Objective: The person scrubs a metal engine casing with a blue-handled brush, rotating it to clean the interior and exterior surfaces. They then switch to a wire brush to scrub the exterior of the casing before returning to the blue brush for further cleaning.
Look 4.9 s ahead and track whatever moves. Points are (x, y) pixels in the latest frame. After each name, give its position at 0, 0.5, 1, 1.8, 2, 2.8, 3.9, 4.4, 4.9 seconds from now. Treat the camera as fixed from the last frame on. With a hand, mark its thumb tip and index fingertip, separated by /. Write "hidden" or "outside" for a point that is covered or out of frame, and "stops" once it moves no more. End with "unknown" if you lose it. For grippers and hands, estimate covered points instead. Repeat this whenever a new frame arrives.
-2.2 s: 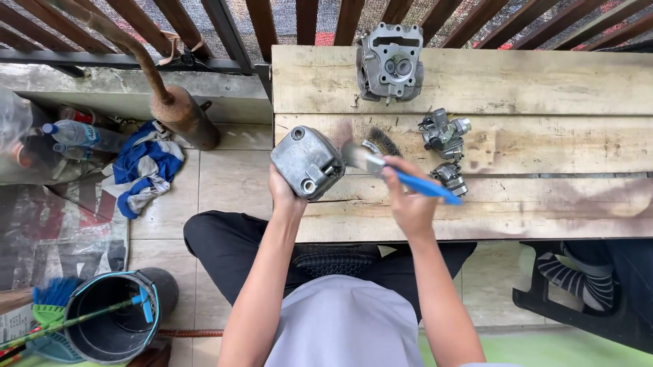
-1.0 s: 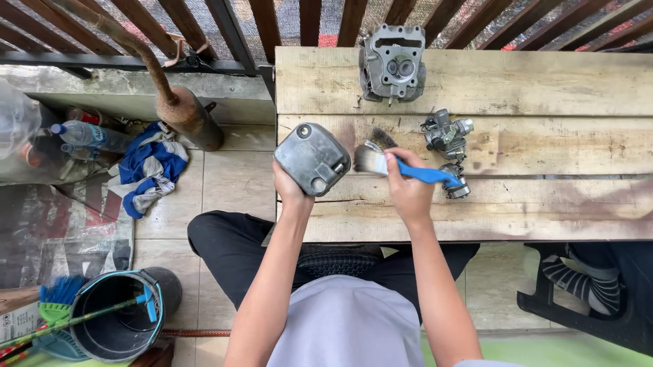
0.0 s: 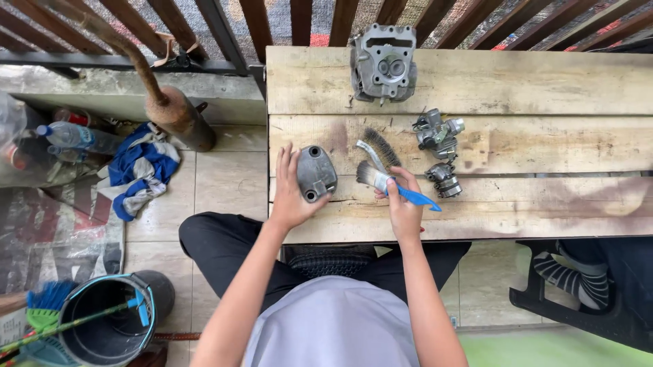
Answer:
gray metal engine casing: (315, 173) (318, 164) (318, 159) (316, 149) (316, 151) (322, 154) (318, 168) (322, 170) (312, 166)
blue-handled paintbrush: (396, 189) (356, 210) (375, 195) (333, 221) (328, 216) (347, 215) (374, 171) (365, 157) (325, 160)
left hand: (332, 197)/(299, 148) (321, 196)/(293, 141) (314, 191)/(305, 145) (303, 171)/(306, 150) (302, 172)/(306, 150) (311, 187)/(328, 130) (327, 202)/(293, 150) (329, 202)/(296, 150) (325, 202)/(299, 151)
right hand: (390, 181)/(391, 169) (344, 203)/(340, 194) (368, 192)/(364, 185) (329, 218)/(322, 218) (325, 218)/(316, 218) (344, 222)/(337, 220) (362, 168)/(368, 158) (360, 151)/(359, 148) (310, 155)/(309, 152)

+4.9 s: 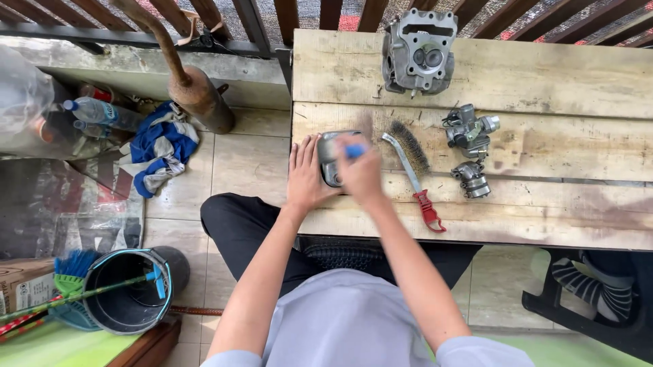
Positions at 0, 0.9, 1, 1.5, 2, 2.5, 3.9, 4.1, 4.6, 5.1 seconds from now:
gray metal engine casing: (333, 155) (342, 157) (344, 154) (346, 158) (345, 157) (345, 157) (351, 153) (356, 157) (346, 159) (344, 159)
blue-handled paintbrush: (349, 151) (369, 172) (343, 197) (381, 187) (377, 178) (383, 109) (411, 166) (414, 180) (389, 199) (400, 200)
left hand: (344, 193)/(321, 139) (349, 189)/(320, 136) (342, 186)/(320, 136) (348, 190)/(322, 136) (345, 191)/(320, 135) (349, 191)/(320, 136) (353, 182)/(332, 130) (346, 189)/(357, 132) (345, 189)/(333, 133) (342, 189)/(325, 136)
right hand: (334, 144)/(334, 141) (357, 166)/(354, 160) (336, 193)/(331, 188) (373, 176)/(368, 172) (367, 175)/(365, 175) (368, 109)/(367, 106) (402, 161)/(401, 149) (403, 174)/(399, 161) (382, 197)/(373, 187) (393, 193)/(383, 190)

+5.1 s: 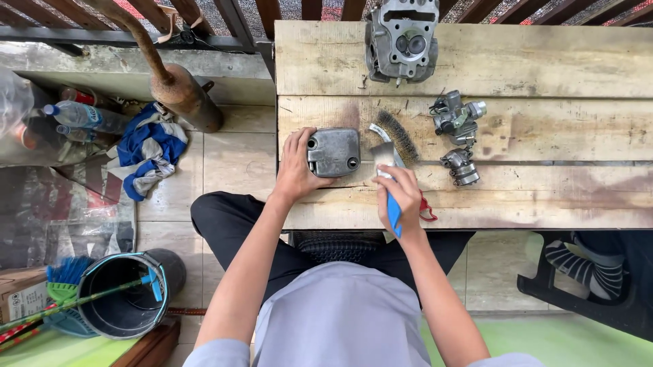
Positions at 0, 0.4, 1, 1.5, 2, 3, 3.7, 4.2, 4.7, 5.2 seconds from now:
blue-handled paintbrush: (390, 190) (386, 187) (372, 198) (368, 200) (360, 201) (373, 189) (376, 194) (364, 199) (371, 197) (406, 192)
left hand: (333, 182)/(313, 130) (333, 181)/(313, 130) (333, 181)/(313, 129) (332, 180)/(311, 129) (332, 180)/(312, 128) (334, 179)/(314, 128) (334, 179)/(314, 128) (334, 178)/(313, 127) (339, 178)/(315, 126) (344, 168)/(310, 119)
right hand: (383, 183)/(372, 180) (380, 182)/(372, 182) (369, 194)/(360, 196) (363, 195)/(355, 199) (355, 196)/(347, 203) (369, 181)/(363, 187) (373, 185)/(365, 192) (358, 190)/(352, 198) (367, 187)/(358, 195) (401, 177)/(390, 184)

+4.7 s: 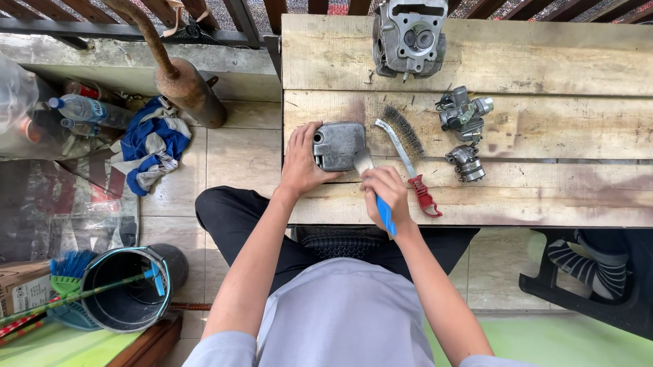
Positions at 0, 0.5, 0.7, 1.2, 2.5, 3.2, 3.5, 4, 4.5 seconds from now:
gray metal engine casing: (339, 146) (338, 140) (339, 140) (337, 138) (329, 126) stops
blue-handled paintbrush: (377, 194) (415, 190) (413, 188) (386, 187) (391, 176) stops
red-handled wire brush: (408, 163) (408, 163) (408, 163) (408, 163) (390, 166) (371, 143) (375, 148) (395, 152) (383, 169)
left hand: (342, 176)/(320, 124) (347, 166)/(315, 116) (347, 166)/(315, 116) (346, 164)/(311, 117) (338, 157)/(305, 101) (331, 161)/(311, 108) stops
right hand: (370, 185)/(362, 193) (406, 175)/(394, 182) (394, 175)/(382, 182) (378, 193)/(370, 179) (401, 195)/(399, 177) (378, 183)/(368, 158) (379, 191)/(369, 167) (392, 186)/(383, 157) (384, 192)/(377, 171)

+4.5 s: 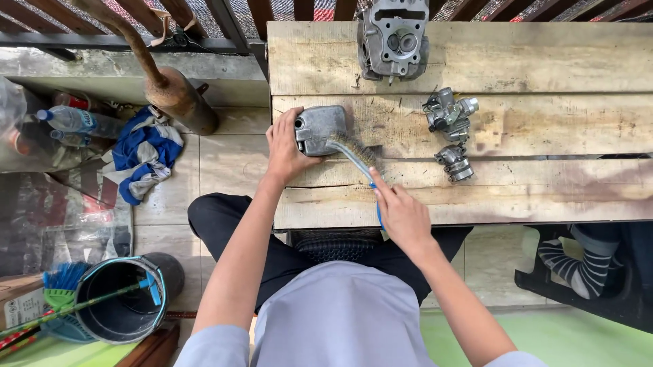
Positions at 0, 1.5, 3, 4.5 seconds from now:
red-handled wire brush: (368, 171) (385, 167) (373, 167) (376, 168)
left hand: (323, 160)/(300, 109) (334, 161)/(310, 102) stops
right hand: (378, 192)/(370, 171) (396, 198)/(387, 176) (383, 196)/(374, 174) (385, 200)/(376, 178)

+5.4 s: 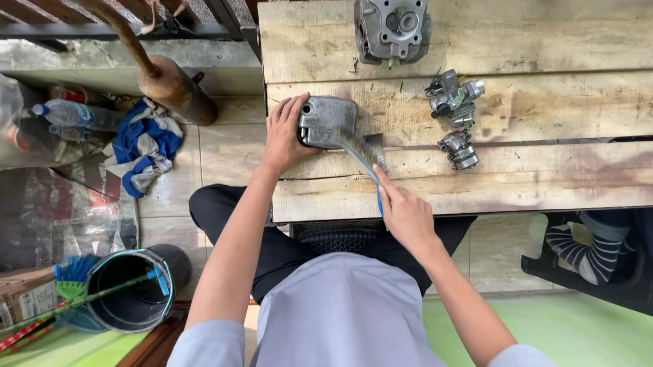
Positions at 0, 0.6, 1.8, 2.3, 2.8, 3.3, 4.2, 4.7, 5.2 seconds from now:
blue-handled paintbrush: (379, 180) (379, 180) (402, 141) stops
red-handled wire brush: (371, 168) (390, 160) (418, 136) (373, 179) (374, 173) (371, 177) (367, 180) (381, 173) (412, 163)
right hand: (384, 192)/(375, 169) (403, 188)/(394, 163) (410, 157)/(420, 159) (376, 195)/(379, 202) (380, 185)/(380, 199) (378, 192)/(375, 205) (375, 193)/(368, 200) (391, 192)/(381, 206) (409, 182)/(411, 190)

